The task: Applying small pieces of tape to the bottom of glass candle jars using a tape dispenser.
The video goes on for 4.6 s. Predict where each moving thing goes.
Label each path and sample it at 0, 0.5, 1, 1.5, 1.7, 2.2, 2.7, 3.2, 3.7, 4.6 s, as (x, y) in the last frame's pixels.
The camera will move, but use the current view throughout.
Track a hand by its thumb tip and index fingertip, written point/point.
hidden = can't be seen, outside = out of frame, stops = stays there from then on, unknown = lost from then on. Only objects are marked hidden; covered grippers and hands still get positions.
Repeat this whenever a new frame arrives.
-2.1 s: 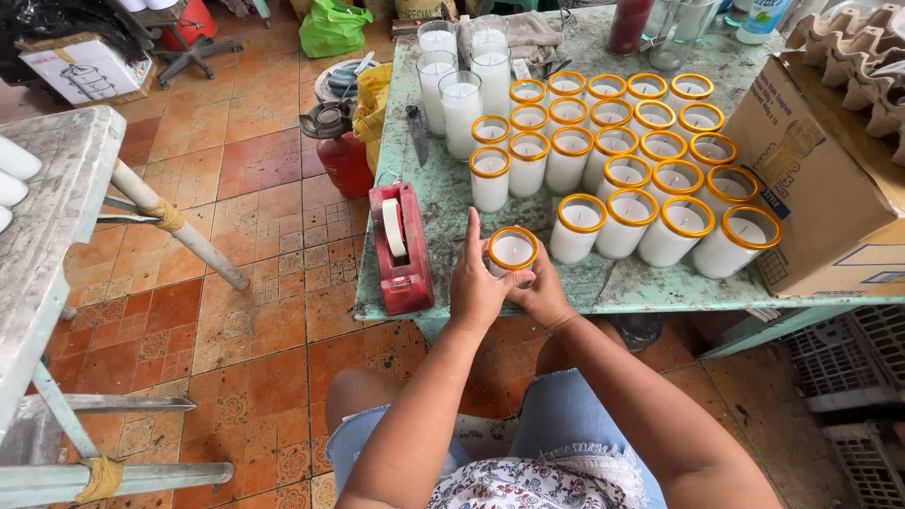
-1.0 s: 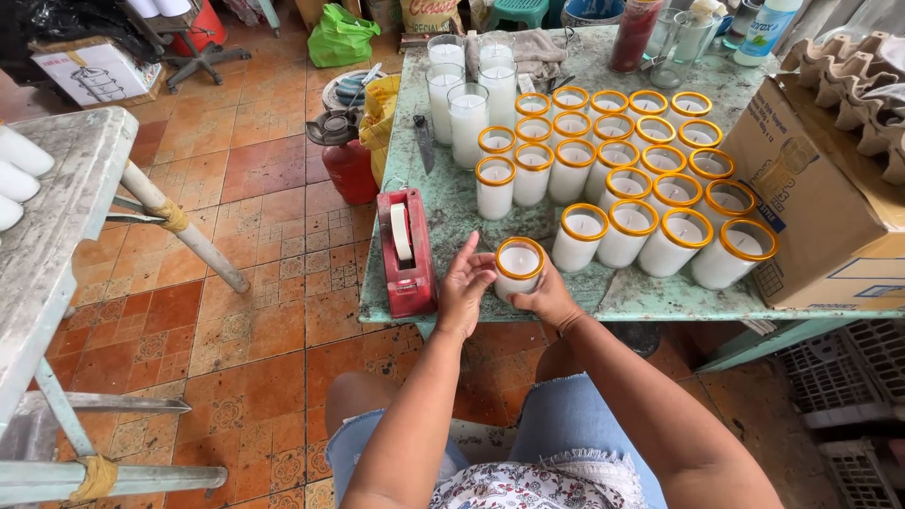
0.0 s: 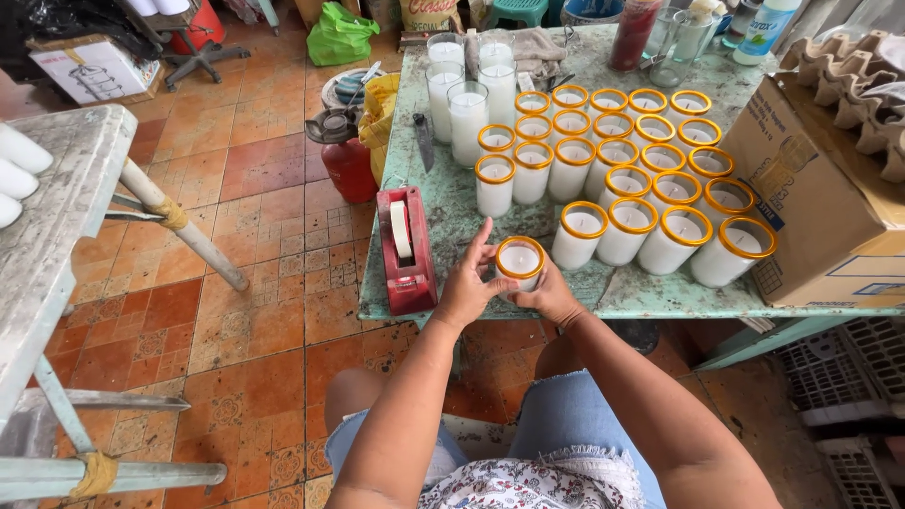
left hand: (522, 285)/(484, 218) (512, 292)/(477, 226) (537, 291)/(490, 223) (547, 288)/(483, 221) (539, 281)/(483, 221) (545, 280)/(478, 228) (532, 289)/(472, 223) (523, 293)/(478, 214) (518, 293)/(482, 211) (544, 289)/(484, 215)

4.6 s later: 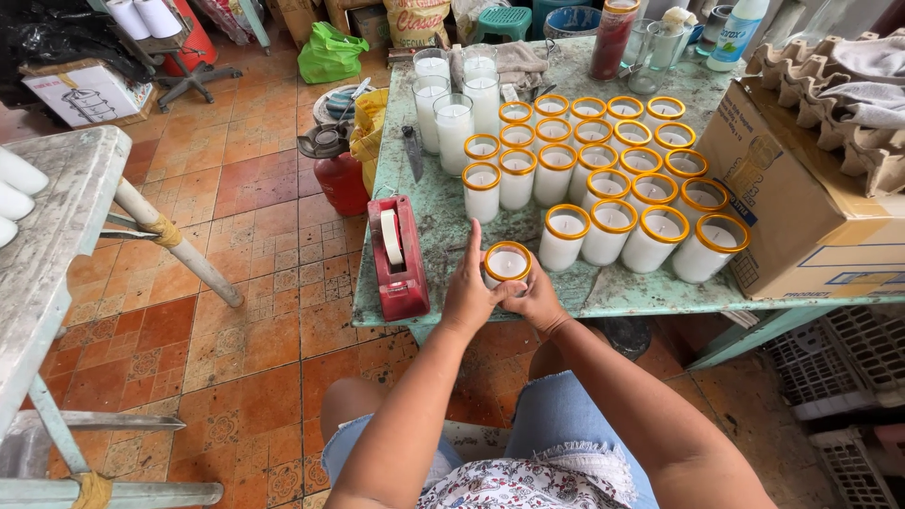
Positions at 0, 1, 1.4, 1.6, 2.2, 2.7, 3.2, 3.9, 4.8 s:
white candle in gold-rimmed glass jar: (506, 267) (505, 265) (503, 254) (504, 215) (535, 200) (539, 198) (539, 198) (560, 190) (562, 196)
white candle in gold-rimmed glass jar: (563, 236) (563, 236) (563, 236) (563, 236) (563, 236) (563, 236) (563, 236) (563, 236) (510, 247)
left hand: (530, 287)/(470, 218) (527, 289)/(469, 225) (517, 274)/(486, 203) (517, 230)/(489, 170) (517, 201)/(514, 155) (581, 164)/(576, 106) (582, 158)/(568, 109) (536, 209)/(538, 191) (521, 270)/(494, 236)
right hand: (488, 302)/(505, 244) (487, 297)/(510, 238) (490, 291)/(522, 228) (496, 280)/(527, 232) (502, 274)/(506, 272) (501, 274)/(504, 269) (503, 272)/(506, 267) (503, 276)/(512, 288) (546, 271)/(531, 301)

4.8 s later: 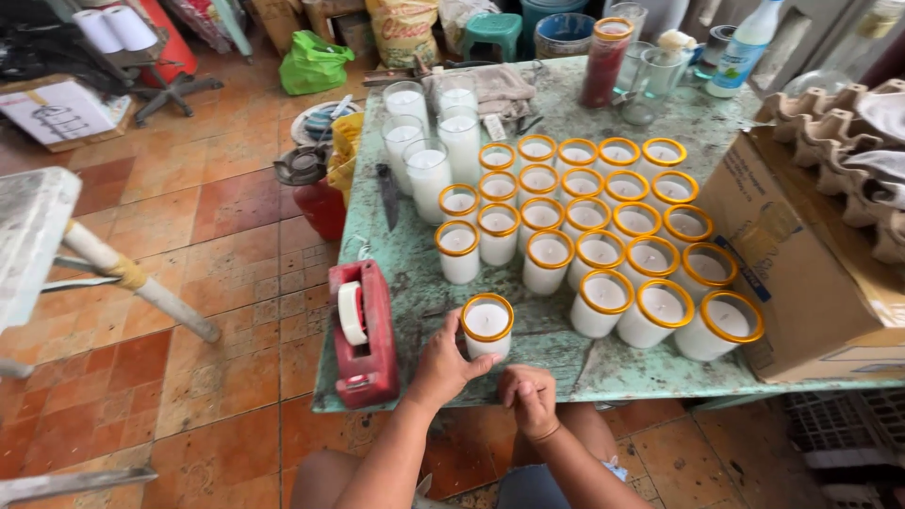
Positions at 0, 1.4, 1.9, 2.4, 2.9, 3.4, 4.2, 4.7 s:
white candle in gold-rimmed glass jar: (486, 328) (471, 347) (471, 347) (471, 347) (471, 347) (471, 347) (467, 350) (468, 357)
left hand: (498, 357)/(468, 312) (347, 368)/(353, 379) (349, 369)/(354, 377) (344, 402)/(354, 405) (353, 414)/(363, 416) (373, 407)/(385, 411) (449, 394)/(435, 392) (458, 376)/(441, 378)
right hand: (523, 382)/(508, 407) (512, 365)/(503, 401) (373, 417)/(382, 403) (369, 397)/(379, 384) (372, 396)/(377, 378) (417, 446)/(407, 417) (464, 386)/(436, 338) (459, 403)/(440, 347)

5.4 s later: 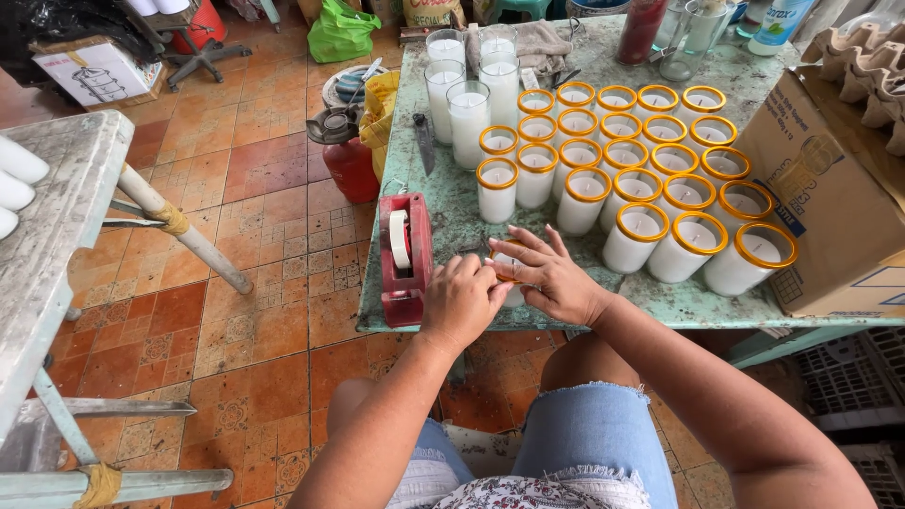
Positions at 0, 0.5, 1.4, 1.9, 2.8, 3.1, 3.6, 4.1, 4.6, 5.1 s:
left hand: (506, 287)/(487, 290) (498, 292)/(481, 283) (491, 285)/(469, 226) (538, 284)/(480, 227) (513, 299)/(471, 235) (502, 295)/(470, 240) (505, 291)/(469, 238) (527, 299)/(479, 238) (539, 297)/(482, 237) (547, 292)/(486, 240)
right hand: (523, 290)/(488, 265) (516, 296)/(488, 267) (499, 307)/(528, 223) (490, 303)/(515, 244) (504, 317)/(504, 248) (507, 321)/(502, 250) (503, 323)/(498, 254) (504, 320)/(501, 256) (500, 315)/(504, 257) (497, 311)/(511, 250)

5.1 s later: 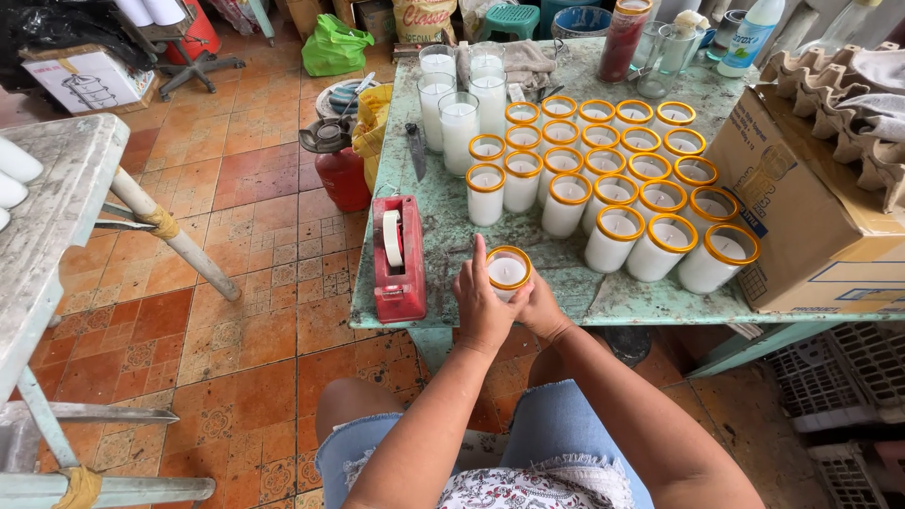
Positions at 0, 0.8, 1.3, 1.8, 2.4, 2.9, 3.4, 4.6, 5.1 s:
left hand: (533, 288)/(476, 237) (490, 284)/(474, 255) (450, 253)/(442, 234) (366, 253)/(364, 253) (391, 264)/(394, 279) (394, 310)/(400, 323) (430, 331)/(433, 338) (495, 286)/(479, 285) (501, 283)/(479, 282)
right hand: (486, 307)/(500, 249) (488, 301)/(523, 237) (482, 296)/(516, 257) (484, 301)/(560, 248) (408, 303)/(415, 290) (409, 303)/(416, 291) (448, 346)/(446, 317) (492, 301)/(479, 254) (499, 297)/(479, 256)

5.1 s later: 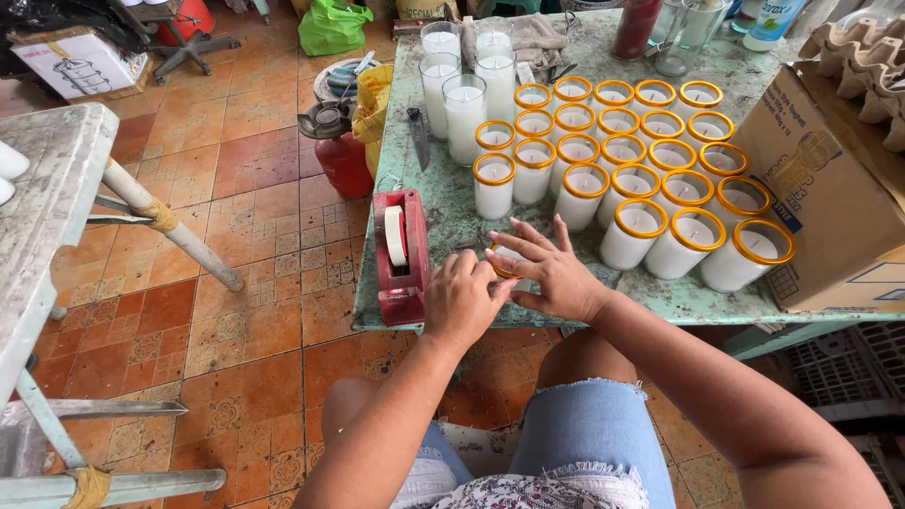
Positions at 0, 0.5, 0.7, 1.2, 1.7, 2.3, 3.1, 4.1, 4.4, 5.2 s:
left hand: (511, 286)/(488, 285) (500, 288)/(483, 290) (501, 283)/(483, 284) (512, 287)/(483, 245) (531, 303)/(491, 226) (551, 294)/(474, 228) (535, 297)/(475, 220) (521, 308)/(472, 230) (511, 297)/(473, 227) (526, 301)/(483, 234)
right hand: (509, 301)/(487, 258) (504, 304)/(489, 262) (504, 305)/(490, 265) (513, 308)/(497, 273) (510, 308)/(548, 230) (504, 306)/(536, 235) (499, 308)/(528, 231) (500, 324)/(512, 237) (502, 326)/(512, 237) (500, 315)/(519, 234)

